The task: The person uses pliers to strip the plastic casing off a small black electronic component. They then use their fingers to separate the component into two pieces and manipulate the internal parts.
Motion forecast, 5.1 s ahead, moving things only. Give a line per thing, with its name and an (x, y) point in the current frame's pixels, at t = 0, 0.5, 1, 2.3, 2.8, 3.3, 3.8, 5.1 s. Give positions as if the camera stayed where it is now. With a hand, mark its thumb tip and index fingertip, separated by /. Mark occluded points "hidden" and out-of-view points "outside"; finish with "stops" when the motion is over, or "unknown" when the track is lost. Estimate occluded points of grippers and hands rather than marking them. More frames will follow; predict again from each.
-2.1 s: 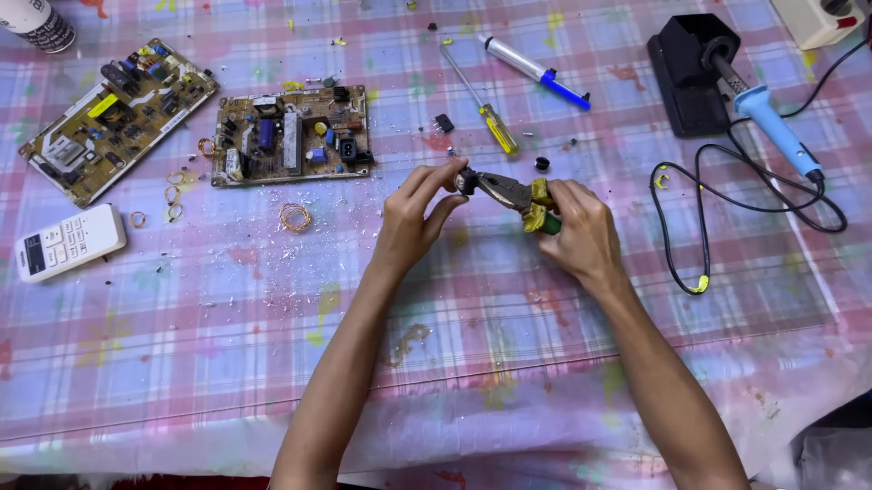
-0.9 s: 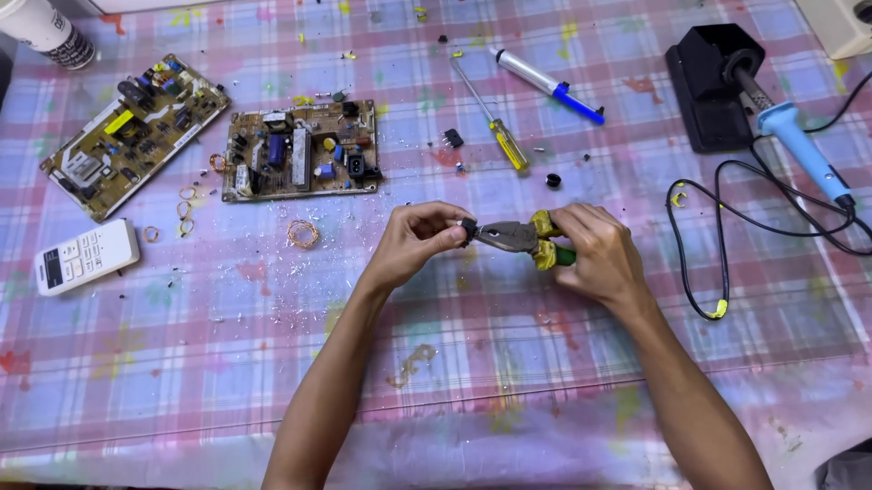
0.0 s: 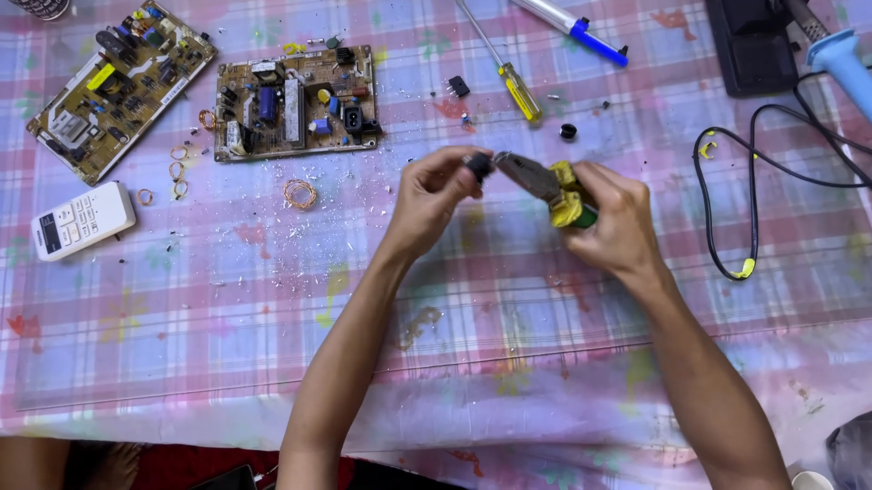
green and yellow pliers: (564, 195) (571, 172) (562, 174) (559, 174) (575, 166) (602, 149) (564, 152) (625, 113)
small black electronic component: (478, 166) (452, 155) (452, 155) (450, 142) (449, 141) (516, 207) (536, 238) (470, 97)
left hand: (475, 168)/(486, 151) (435, 147)/(467, 138) (440, 150)/(456, 126) (439, 153)/(454, 122) (435, 150)/(450, 122) (518, 214)/(529, 191) (537, 249)/(554, 221) (477, 114)/(471, 79)
right hand: (564, 212)/(561, 189) (561, 189)/(593, 186) (557, 196)/(570, 186) (552, 195)/(562, 180) (560, 185)/(578, 178) (590, 166)/(581, 180) (560, 167)/(556, 190) (582, 164)/(593, 157)

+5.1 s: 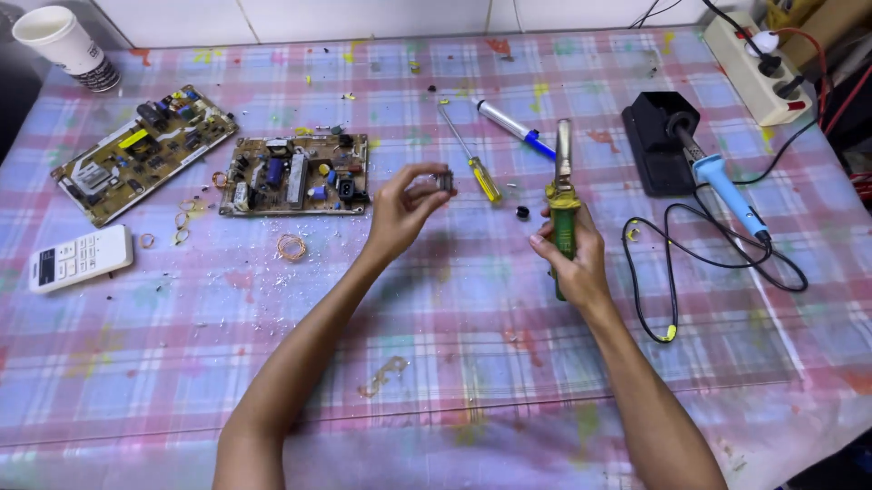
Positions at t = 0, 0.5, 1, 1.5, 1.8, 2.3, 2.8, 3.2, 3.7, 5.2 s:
green and yellow pliers: (563, 200) (514, 226) (510, 233) (501, 237) (508, 221) (513, 221) (477, 260) (476, 259) (479, 258) (488, 254)
small black electronic component: (444, 181) (432, 188) (431, 183) (434, 185) (434, 185) (435, 188) (427, 185) (434, 192) (432, 192) (440, 200)
left hand: (449, 194)/(445, 168) (438, 202)/(432, 173) (427, 191)/(429, 168) (431, 195)/(429, 171) (431, 195)/(429, 172) (434, 198)/(431, 173) (424, 191)/(428, 169) (429, 199)/(432, 174) (430, 199)/(433, 174) (439, 209)/(437, 184)
right hand: (532, 237)/(541, 232) (512, 265)/(519, 243) (508, 275)/(506, 252) (530, 302)/(488, 270) (522, 291)/(483, 241) (518, 285)/(496, 250) (462, 324)/(469, 292) (471, 316)/(477, 294) (474, 316)/(478, 293) (503, 294)/(497, 290)

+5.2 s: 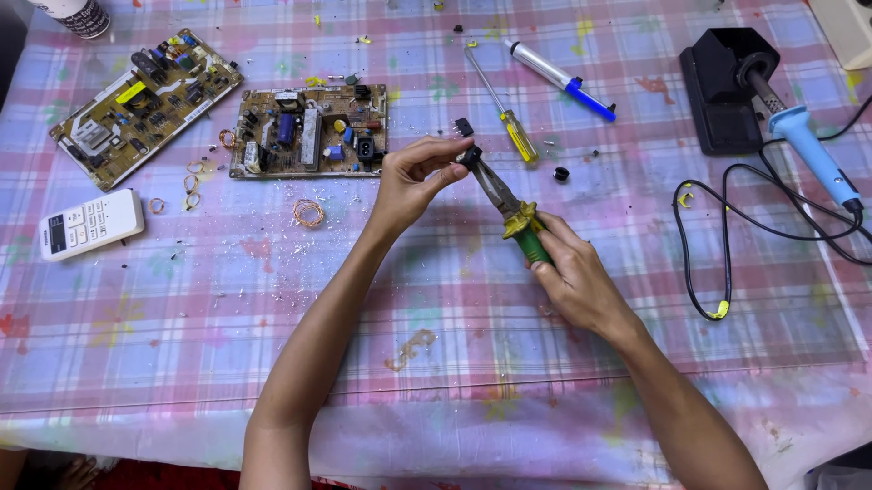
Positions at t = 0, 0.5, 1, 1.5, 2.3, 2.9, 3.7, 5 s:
green and yellow pliers: (520, 220) (543, 212) (553, 209) (551, 213) (534, 214) (532, 218) (544, 207) (516, 233)
small black electronic component: (470, 158) (474, 169) (482, 170) (484, 167) (477, 158) (469, 166) (403, 115) (473, 161)
left hand: (469, 169)/(467, 139) (476, 183)/(477, 147) (492, 182)/(491, 156) (492, 173)/(489, 148) (479, 164)/(477, 141) (469, 175)/(471, 145) (385, 118)/(417, 107) (470, 174)/(479, 141)
right hand: (536, 265)/(529, 259) (565, 252)/(569, 186) (573, 238)/(570, 194) (561, 244)/(562, 198) (532, 247)/(547, 241) (522, 255)/(535, 243) (559, 295)/(518, 227) (502, 277)/(523, 271)

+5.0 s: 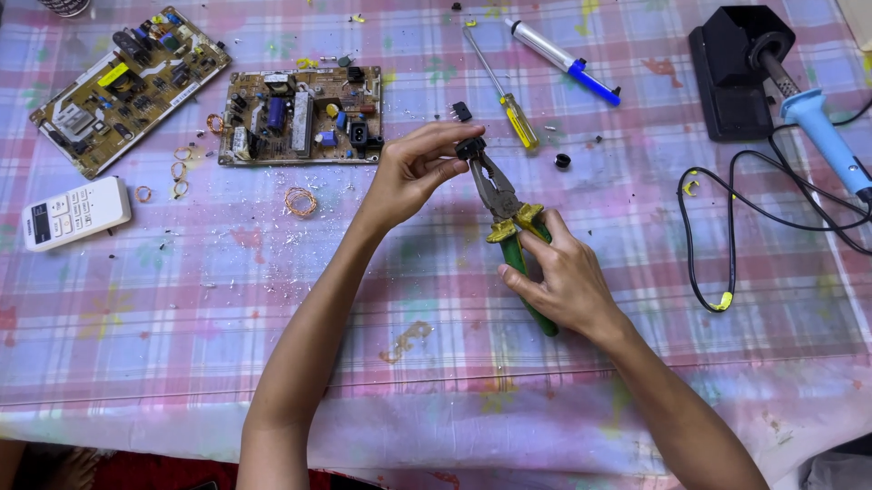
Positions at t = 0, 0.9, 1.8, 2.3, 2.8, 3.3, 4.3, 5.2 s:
green and yellow pliers: (515, 223) (518, 216) (550, 191) (558, 201) (559, 206) (548, 211) (543, 233) (546, 200)
small black electronic component: (470, 148) (469, 151) (473, 150) (476, 166) (485, 166) (483, 160) (462, 190) (471, 166)
left hand: (467, 162)/(477, 127) (471, 165)/(477, 130) (484, 165)/(479, 124) (492, 184)/(486, 144) (502, 175)/(496, 148) (499, 166)/(490, 140) (469, 209)/(477, 177) (477, 171)/(479, 152)
right hand: (500, 269)/(521, 262) (507, 259)/(518, 246) (561, 217)/(576, 170) (556, 217)/(580, 174) (542, 222)/(571, 198) (529, 231)/(554, 208) (537, 266)/(541, 227) (547, 223)/(571, 208)

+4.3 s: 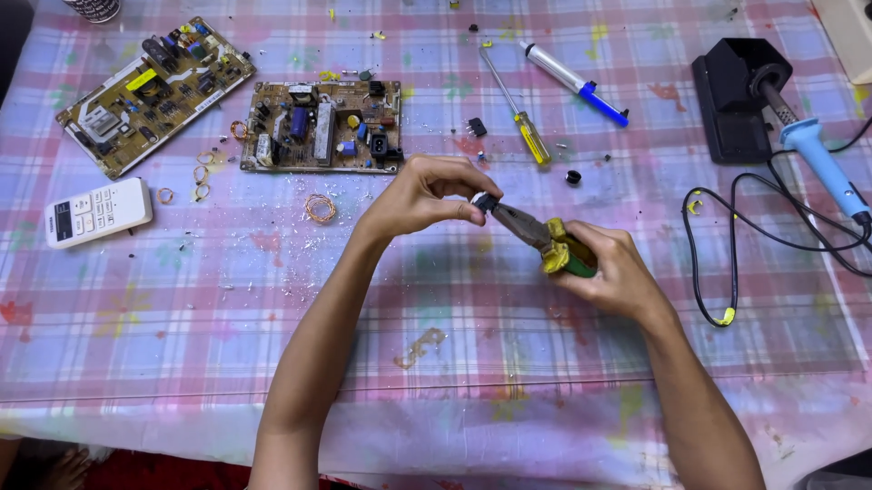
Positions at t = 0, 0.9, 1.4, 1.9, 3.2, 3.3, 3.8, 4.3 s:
green and yellow pliers: (556, 246) (559, 216) (554, 219) (565, 211) (560, 205) (555, 212) (542, 222) (532, 227)
small black electronic component: (484, 203) (490, 181) (489, 174) (442, 132) (470, 148) stops
left hand: (491, 221)/(499, 191) (495, 186)/(499, 168) (492, 181)/(499, 167) (448, 144)/(442, 115) (472, 161)/(478, 127) (477, 169)/(479, 129) (470, 158)/(478, 127) (461, 154)/(475, 126)
right hand: (550, 278)/(554, 241) (559, 238)/(584, 224) (548, 244)/(567, 234) (561, 233)/(556, 245) (550, 260)/(527, 219) (561, 260)/(527, 231) (530, 286)/(522, 258) (526, 290)/(525, 269)

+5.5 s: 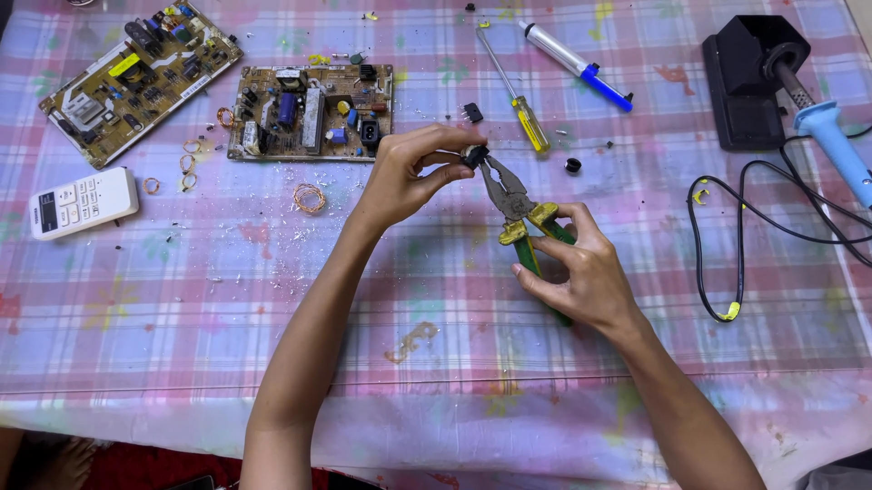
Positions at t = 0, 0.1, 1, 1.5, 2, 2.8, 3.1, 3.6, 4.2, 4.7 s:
green and yellow pliers: (527, 223) (528, 224) (555, 205) (556, 218) (551, 241) (546, 218) (549, 209) (538, 215) (522, 228) (530, 223)
small black electronic component: (474, 155) (474, 159) (480, 172) (480, 186) (476, 202) (475, 176) (475, 171) (471, 169) (469, 163) (465, 161)
left hand: (473, 167)/(483, 131) (474, 170)/(483, 140) (483, 178)/(486, 163) (492, 205)/(494, 176) (482, 226)/(492, 187) (484, 199)/(486, 166) (485, 187)/(487, 160) (482, 186)/(484, 157) (479, 176)/(482, 150) (476, 173)/(479, 145)
right hand: (514, 264)/(522, 243) (514, 263)/(523, 244) (541, 225)/(575, 201) (559, 235)/(565, 201) (539, 265)/(550, 236) (551, 240)/(558, 205) (544, 231)/(569, 233) (566, 263)/(551, 249) (550, 266)/(530, 263) (523, 290)/(526, 258)

